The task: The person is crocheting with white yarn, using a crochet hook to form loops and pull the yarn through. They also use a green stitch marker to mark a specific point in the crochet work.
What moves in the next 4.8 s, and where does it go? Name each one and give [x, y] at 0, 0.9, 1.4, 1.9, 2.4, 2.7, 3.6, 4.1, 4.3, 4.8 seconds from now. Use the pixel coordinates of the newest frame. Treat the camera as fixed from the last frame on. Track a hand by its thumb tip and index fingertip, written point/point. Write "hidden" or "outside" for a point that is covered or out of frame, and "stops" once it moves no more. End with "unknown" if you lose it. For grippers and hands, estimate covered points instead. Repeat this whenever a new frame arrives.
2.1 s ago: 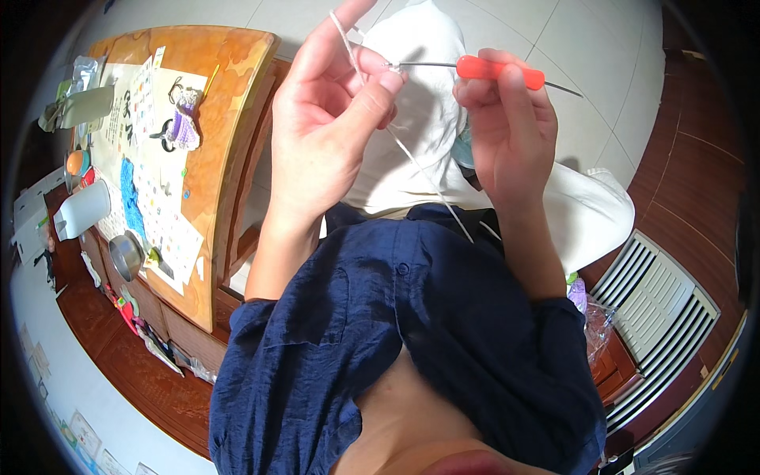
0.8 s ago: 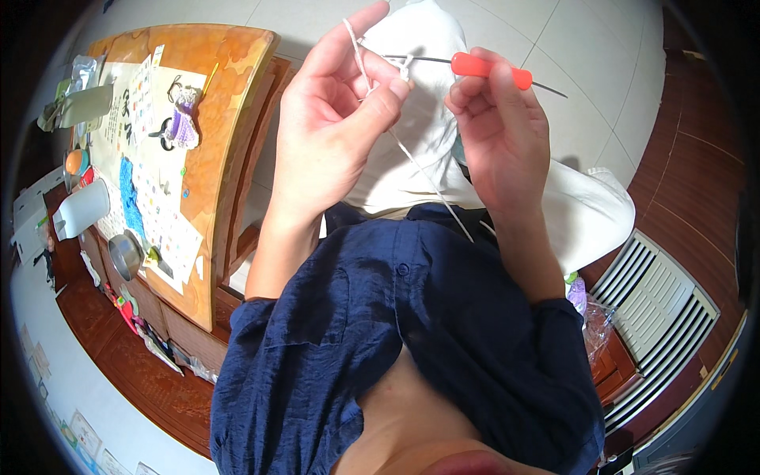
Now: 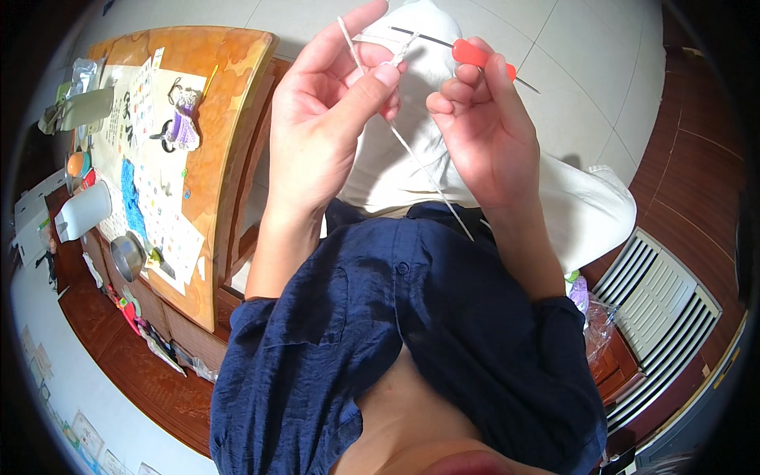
crochet hook with red handle: [480, 58] [494, 71] [495, 109] [503, 102] [499, 85] [497, 88] [501, 81] [506, 83] [513, 87] [520, 100]
white yarn crochet piece with purple stitch marker: [399, 57] [396, 63] [399, 73] [399, 81] [398, 86] [393, 91] [386, 72] [384, 70] [386, 76] [388, 77]
left hand: [395, 64]/[376, 13] [386, 70]/[375, 2] [397, 86]/[372, 2] [407, 94]/outside [414, 91]/outside [412, 84]/outside [398, 71]/outside [391, 77]/[352, 1] [395, 79]/outside [391, 59]/outside
right hand: [515, 66]/[472, 44] [514, 83]/[478, 48] [493, 117]/[479, 64] [507, 110]/[485, 59] [523, 91]/[484, 61] [519, 90]/[482, 68] [528, 89]/[490, 59] [530, 95]/[495, 56] [534, 97]/[502, 61] [534, 103]/[510, 73]

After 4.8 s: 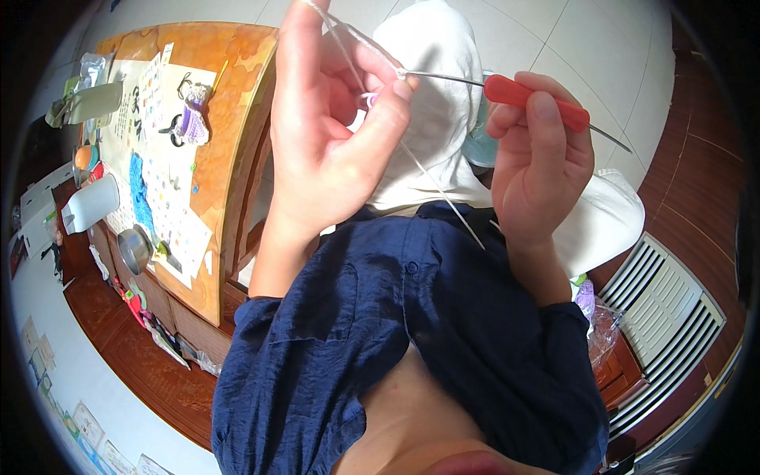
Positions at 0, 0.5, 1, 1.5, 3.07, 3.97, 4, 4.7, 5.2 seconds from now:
crochet hook with red handle: [533, 101] [520, 121] [482, 142] [494, 129] [487, 42] [489, 51] [489, 51] [426, 50] [431, 66]
white yarn crochet piece with purple stitch marker: [401, 75] [394, 70] [393, 66] [405, 72] [400, 52] [405, 60] [404, 60] [323, 59] [324, 67]
left hand: [406, 57]/outside [383, 80]/outside [382, 79]/[388, 2] [402, 69]/outside [393, 69]/[351, 8] [404, 78]/[331, 4] [403, 78]/[330, 3] [299, 75]/[268, 26] [309, 77]/[278, 16]
right hand: [546, 104]/[523, 73] [506, 121]/[505, 92] [449, 135]/[462, 115] [467, 117]/[480, 94] [502, 52]/[473, 20] [511, 67]/[476, 26] [510, 68]/[475, 26] [448, 63]/[407, 24] [451, 81]/[408, 36]

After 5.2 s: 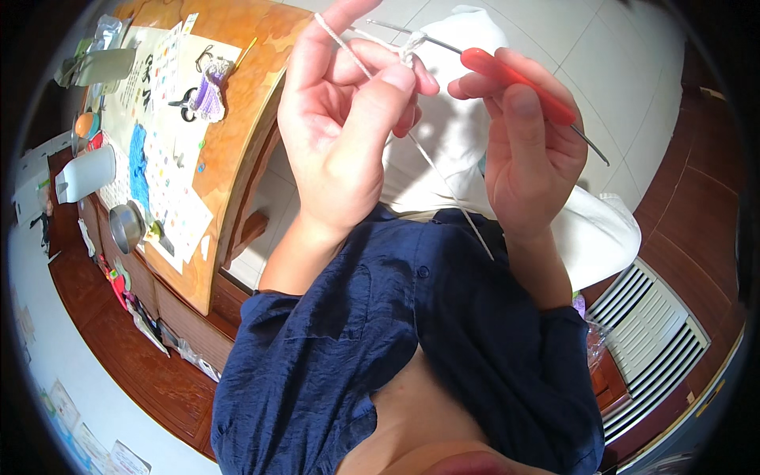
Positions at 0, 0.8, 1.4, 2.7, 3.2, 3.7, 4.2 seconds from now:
crochet hook with red handle: [515, 82] [532, 95] [481, 121] [566, 113] [574, 93] [534, 73] [535, 77]
white yarn crochet piece with purple stitch marker: [407, 56] [421, 66] [439, 64] [452, 103] [445, 113] [447, 90] [445, 85]
left hand: [399, 61]/outside [422, 69]/outside [427, 72]/outside [431, 113]/[441, 13] [425, 119]/[452, 24] [441, 102]/[427, 21] [445, 94]/[430, 22]
right hand: [530, 100]/[500, 50] [534, 98]/[512, 61] [457, 116]/[467, 80] [580, 118]/[552, 86] [609, 102]/[560, 76] [569, 75]/[520, 64] [559, 78]/[510, 58]

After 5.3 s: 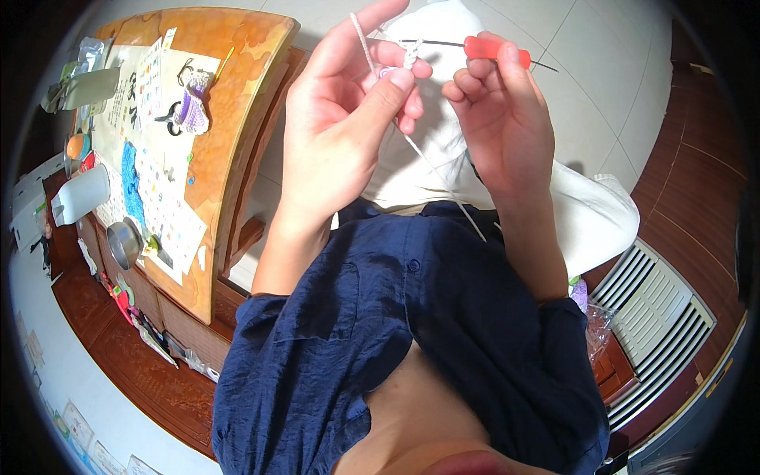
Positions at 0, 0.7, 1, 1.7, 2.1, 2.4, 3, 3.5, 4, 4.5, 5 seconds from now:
crochet hook with red handle: [494, 50] [487, 57] [486, 57] [489, 54] [490, 54] [501, 57] [492, 58] [502, 67] [505, 57] [503, 56] [496, 58]
white yarn crochet piece with purple stitch marker: [410, 58] [414, 69] [417, 71] [418, 58] [415, 56] [413, 59] [414, 66] [411, 68] [418, 73] stops
left hand: [413, 71]/[388, 11] [420, 82]/[368, 17] [420, 85]/[385, 24] [411, 70]/[388, 14] [411, 64]/[384, 9] [415, 64]/[371, 4] [416, 79]/[386, 13] [417, 80]/[376, 10] [410, 84]/[384, 13] [408, 84]/[387, 12] [409, 87]/[392, 12]

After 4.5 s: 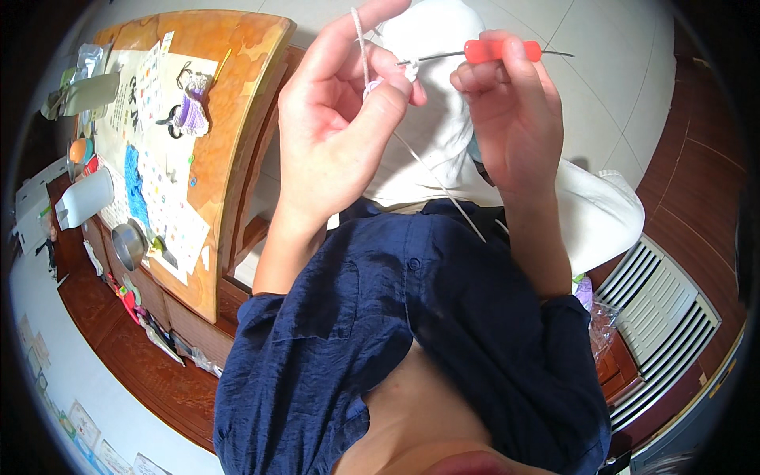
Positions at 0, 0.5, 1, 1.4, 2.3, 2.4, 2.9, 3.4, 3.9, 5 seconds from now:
crochet hook with red handle: [500, 50] [493, 53] [495, 54] [494, 53] [488, 46] [490, 47] [480, 45] [473, 43] [509, 49] [487, 53]
left hand: [400, 83]/[377, 9] [401, 86]/[382, 9] [401, 86]/[383, 9] [393, 86]/[384, 7] [403, 82]/[372, 7] [406, 82]/[374, 8] [406, 73]/[372, 8] [410, 78]/[385, 9] [416, 83]/[387, 8] [410, 90]/[396, 17]
right hand: [523, 48]/[481, 36] [520, 51]/[474, 38] [520, 55]/[476, 40] [523, 51]/[472, 40] [511, 47]/[472, 37] [509, 47]/[472, 37] [501, 42]/[466, 36] [498, 41]/[458, 35] [525, 43]/[485, 38] [510, 46]/[470, 42]

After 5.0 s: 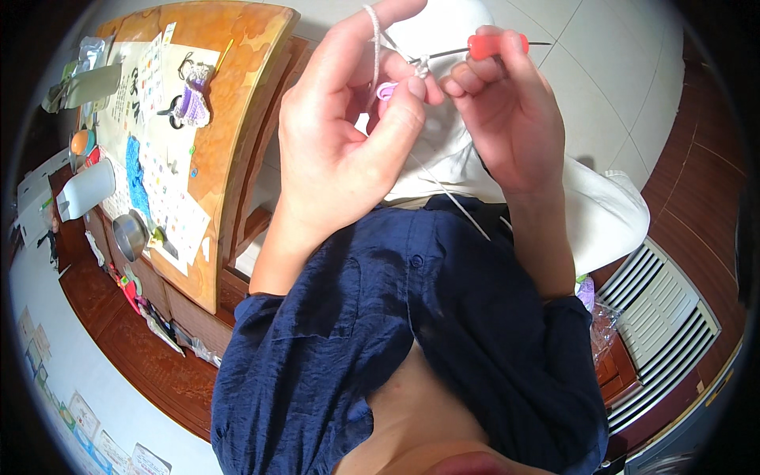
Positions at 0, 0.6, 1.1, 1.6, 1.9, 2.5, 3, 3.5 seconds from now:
crochet hook with red handle: [495, 45] [538, 53] [550, 75] [509, 103] [481, 114] [550, 79] [541, 63] [500, 55]
white yarn crochet piece with purple stitch marker: [422, 68] [424, 66] [419, 67] [410, 46] [407, 47] [414, 62] [409, 79] [404, 76]
left hand: [414, 80]/[400, 5] [413, 76]/outside [412, 84]/outside [406, 61]/outside [393, 63]/[362, 1] [402, 74]/[388, 5] [386, 74]/[393, 15] [387, 71]/[391, 10]
right hand: [519, 38]/[477, 33] [564, 53]/[519, 42] [579, 82]/[542, 50] [481, 103]/[482, 72] [450, 112]/[460, 82] [565, 83]/[529, 55] [570, 66]/[521, 47] [531, 48]/[480, 42]

